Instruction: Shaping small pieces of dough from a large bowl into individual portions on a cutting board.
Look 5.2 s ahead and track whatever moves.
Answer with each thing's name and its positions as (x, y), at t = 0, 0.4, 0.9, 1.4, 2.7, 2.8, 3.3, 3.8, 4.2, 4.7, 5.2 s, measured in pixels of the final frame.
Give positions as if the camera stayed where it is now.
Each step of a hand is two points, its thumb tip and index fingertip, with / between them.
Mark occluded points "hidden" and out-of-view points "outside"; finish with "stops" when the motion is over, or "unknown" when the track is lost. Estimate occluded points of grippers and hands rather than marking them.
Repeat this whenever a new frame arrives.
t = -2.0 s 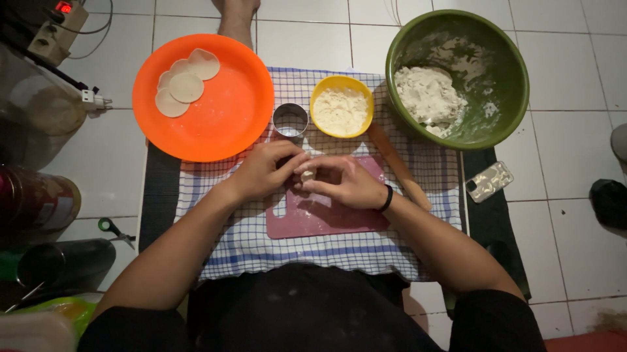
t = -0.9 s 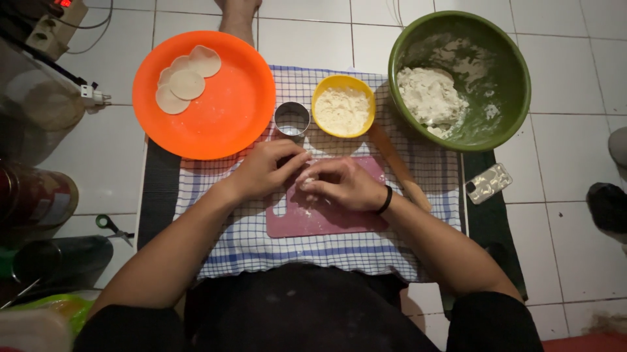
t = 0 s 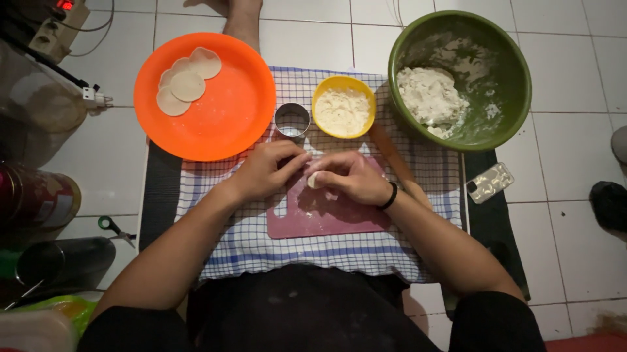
right hand: (316, 178)/(308, 173) (318, 171)/(301, 161) (318, 184)/(303, 165) (314, 182)/(302, 169) (310, 185)/(300, 177) (309, 186)/(302, 184) (311, 193)/(300, 166) (316, 174)/(304, 170) (310, 177)/(300, 172) (317, 185)/(302, 162) (317, 188)/(306, 172)

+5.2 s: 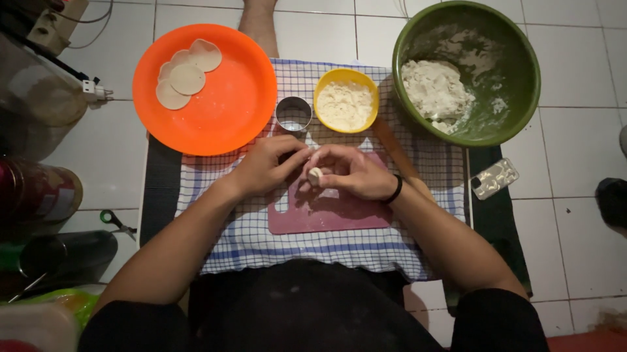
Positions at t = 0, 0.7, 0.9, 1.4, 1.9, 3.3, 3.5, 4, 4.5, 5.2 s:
small piece of dough: (315, 176) (318, 166) (323, 161) (324, 159) (323, 160) (327, 157) (324, 155) (321, 150) stops
left hand: (307, 152)/(310, 157) (306, 153)/(310, 158) (305, 152)/(309, 156) (315, 166)/(316, 154) (317, 171)/(316, 151) (317, 167)/(314, 152) (316, 166)/(314, 150) (313, 156)/(313, 146) stops
right hand: (319, 182)/(308, 165) (312, 168)/(304, 169) (317, 171)/(311, 168) (324, 164)/(318, 154) (324, 163)/(320, 155) (322, 165)/(325, 149) (322, 159)/(323, 147) (320, 154)/(322, 143) (318, 155)/(321, 145) (313, 156)/(316, 146)

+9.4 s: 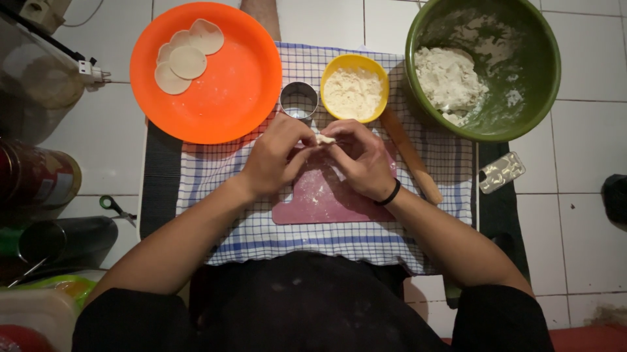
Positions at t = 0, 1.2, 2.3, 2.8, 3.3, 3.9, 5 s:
left hand: (316, 146)/(314, 143) (314, 150)/(313, 127) (314, 150)/(313, 127) (311, 148)/(316, 134) (319, 151)/(320, 143) (320, 153)/(316, 147) (317, 147)/(316, 142)

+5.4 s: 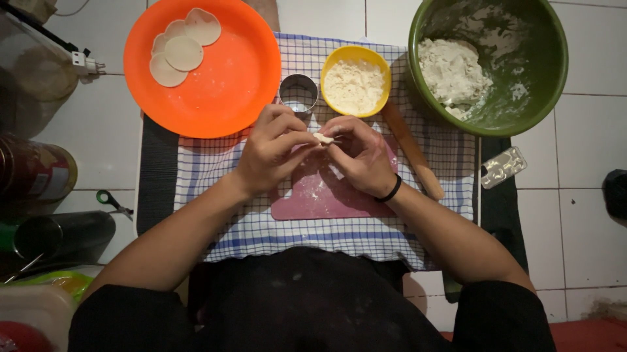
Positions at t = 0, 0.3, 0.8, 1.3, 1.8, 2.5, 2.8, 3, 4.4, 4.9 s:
small piece of dough: (323, 139) (324, 137) (319, 144) (317, 148) (313, 152) (315, 146) (314, 155) hidden (313, 161) (313, 164)
left hand: (317, 143)/(316, 140) (316, 141)/(316, 135) (306, 129)/(307, 130) (305, 129)/(305, 135) (316, 146)/(307, 154) (319, 156)/(311, 150) (318, 156)/(312, 155) (320, 162)/(310, 156) (316, 144)/(317, 144) (316, 152)/(312, 146)
right hand: (326, 143)/(329, 135) (324, 144)/(327, 134) (315, 152)/(318, 141) (316, 154)/(319, 145) (313, 157)/(312, 144) (312, 158)/(310, 139) (313, 158)/(309, 147) (315, 165)/(311, 157) (321, 146)/(320, 144) (317, 148)/(321, 143)

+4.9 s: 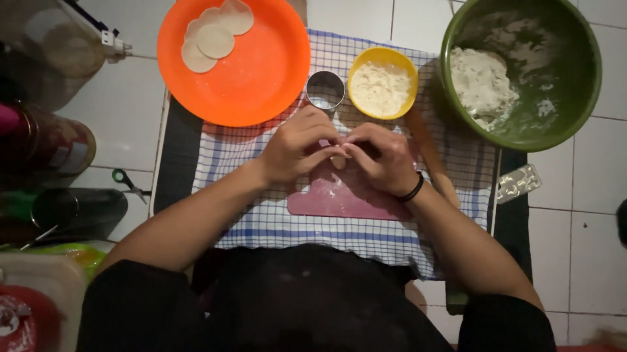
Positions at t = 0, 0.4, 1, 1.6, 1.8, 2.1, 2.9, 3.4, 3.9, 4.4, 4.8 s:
left hand: (343, 148)/(339, 142) (342, 148)/(338, 142) (342, 148)/(337, 142) (345, 150)/(339, 148) (343, 148)/(342, 147) (345, 158)/(336, 156) (263, 154)/(258, 152) (209, 131)/(193, 110) (227, 127)/(199, 94) (222, 127)/(191, 94) (195, 93)/(185, 94)
right hand: (343, 145)/(347, 141) (344, 146)/(349, 144) (345, 140)/(350, 138) (340, 143)/(343, 128) (342, 140)/(341, 128) (340, 139)/(343, 135) (335, 143)/(337, 135) (338, 144)/(335, 138) stops

